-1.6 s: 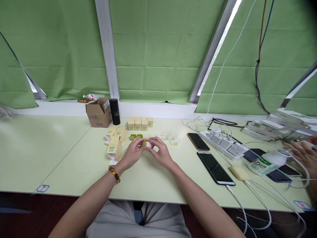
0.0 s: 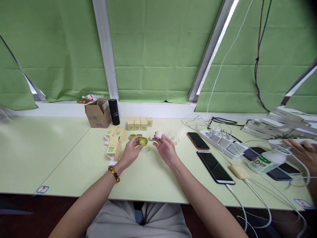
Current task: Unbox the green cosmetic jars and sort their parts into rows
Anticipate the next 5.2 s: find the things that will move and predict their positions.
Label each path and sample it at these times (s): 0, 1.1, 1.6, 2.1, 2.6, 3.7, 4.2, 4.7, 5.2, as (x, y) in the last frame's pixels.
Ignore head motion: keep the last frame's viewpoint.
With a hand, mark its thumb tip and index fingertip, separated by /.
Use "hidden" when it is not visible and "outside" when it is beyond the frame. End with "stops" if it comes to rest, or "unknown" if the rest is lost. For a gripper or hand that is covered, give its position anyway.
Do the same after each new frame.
left hand: (143, 145)/(141, 137) (141, 143)/(139, 135) (141, 143)/(139, 135) (141, 143)/(139, 135) (141, 143)/(139, 135) (141, 142)/(139, 135) (143, 143)/(139, 135) (141, 140)/(145, 140) (144, 143)/(147, 150)
right hand: (162, 134)/(157, 134) (165, 142)/(159, 137) (164, 145)/(158, 142) (160, 147)/(157, 138) (159, 145)/(157, 137) (156, 146)/(152, 139) (160, 143)/(155, 136) (147, 149)/(147, 138) (148, 149)/(147, 139)

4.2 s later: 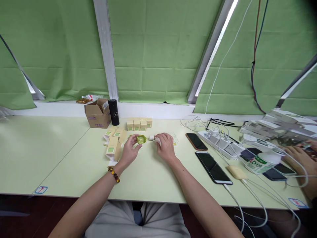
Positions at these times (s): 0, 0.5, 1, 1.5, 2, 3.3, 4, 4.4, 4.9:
green jar shell: (141, 139) (144, 142) (147, 145) (147, 145) (146, 147) (146, 146) (146, 145) (145, 144) (138, 136)
small yellow plastic clip: hidden (144, 145) (144, 144) (144, 144) (143, 145) (148, 146) (148, 146) (146, 144) (152, 143)
left hand: (142, 144)/(139, 136) (141, 140)/(145, 141) (144, 143)/(147, 150) (143, 145)/(145, 142) (142, 145)/(144, 147) (145, 150)/(147, 142) (145, 150)/(147, 141) (144, 148)/(145, 140) (136, 138)/(135, 136)
right hand: (159, 143)/(154, 137) (147, 150)/(146, 138) (148, 149)/(147, 140) (147, 149)/(146, 140) (145, 151)/(144, 141) (150, 147)/(146, 146) (150, 147)/(146, 148) (150, 148)/(145, 149) (155, 143)/(152, 144)

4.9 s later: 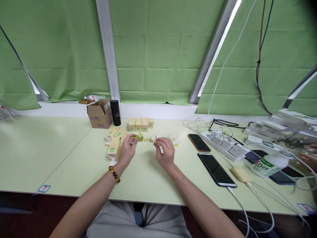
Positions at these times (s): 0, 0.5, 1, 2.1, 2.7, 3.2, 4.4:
green jar shell: (140, 136) (134, 137) hidden (140, 145) stops
small yellow plastic clip: (154, 143) (153, 144) (148, 143) stops
left hand: (138, 138)/(137, 137) (131, 137)/(135, 138) (139, 143)/(140, 144) (136, 147)/(139, 148) (136, 148)/(140, 151) (137, 148)/(140, 153) (141, 150)/(141, 153)
right hand: (157, 144)/(153, 145) (156, 143)/(153, 143) (152, 143)/(149, 144) (151, 143)/(149, 145) (153, 144)/(150, 145) (154, 143)/(152, 143) (154, 126)/(153, 122)

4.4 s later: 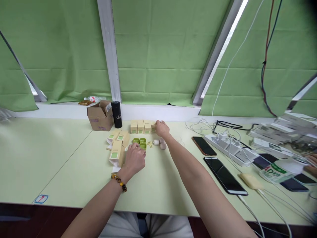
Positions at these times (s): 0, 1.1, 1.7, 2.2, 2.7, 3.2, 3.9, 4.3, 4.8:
small cream carton with green label: (155, 127) (152, 156) (153, 156) (155, 154) (155, 151) (152, 148) (156, 155) stops
left hand: (144, 155)/(145, 158) (142, 158)/(147, 145) (143, 158)/(149, 147) (156, 161)/(149, 147) (149, 155)/(152, 148) (147, 155)/(153, 149) (154, 159)/(155, 153) (154, 161)/(154, 153) (155, 160)/(152, 154)
right hand: (157, 129)/(156, 124) (161, 157)/(159, 147) (158, 161)/(157, 148) (165, 157)/(161, 147) (166, 153)/(166, 146) (156, 157)/(158, 143) (159, 159)/(159, 143) (162, 158)/(162, 142) (168, 147)/(172, 139)

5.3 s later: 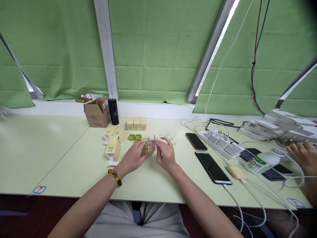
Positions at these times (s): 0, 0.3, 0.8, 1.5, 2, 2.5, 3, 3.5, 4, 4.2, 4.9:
small cream carton with green label: (148, 149) (149, 149) (146, 148) (147, 150) (149, 152) (145, 149) (138, 140) (140, 139) (138, 137) (138, 138) (151, 138)
green cosmetic jar with clear cover: hidden hidden (152, 148) (152, 148) (152, 147) (153, 146) (160, 142) (151, 152) stops
left hand: (148, 154)/(149, 143) (148, 154)/(148, 140) (147, 154)/(147, 140) (149, 156)/(150, 141) (150, 158)/(154, 145) (147, 154)/(149, 141) (138, 145)/(139, 134) (137, 142)/(135, 132) (135, 138)/(138, 135) (137, 139)/(140, 137) (144, 146)/(143, 136)
right hand: (159, 148)/(152, 144) (162, 144)/(155, 139) (160, 150)/(157, 153) (156, 143)/(155, 146) (154, 150)/(153, 152) (155, 142)/(158, 145) (162, 138)/(165, 141) (152, 149)/(152, 150) (151, 147)/(149, 144) (149, 148)/(147, 143) (154, 143)/(152, 140)

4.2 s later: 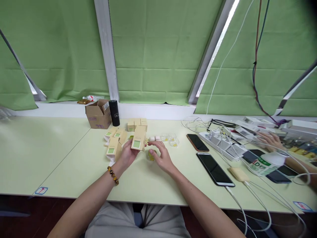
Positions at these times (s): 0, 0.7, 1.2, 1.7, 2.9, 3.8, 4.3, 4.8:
small cream carton with green label: (139, 139) (151, 139) (150, 139) (149, 140) (150, 143) (150, 142) (152, 139) (145, 149)
left hand: (137, 140)/(140, 139) (144, 147)/(143, 137) (146, 148)/(144, 139) (146, 149)/(144, 139) (143, 147)/(147, 139) (143, 146)/(143, 138) (144, 146)/(142, 138) (139, 144)/(140, 139)
right hand: (150, 149)/(148, 145) (154, 144)/(152, 142) (151, 145)/(152, 142) (149, 147)/(152, 142) (152, 144)/(153, 140) (157, 142)/(153, 141) (159, 142)/(157, 144) (159, 148)/(153, 144)

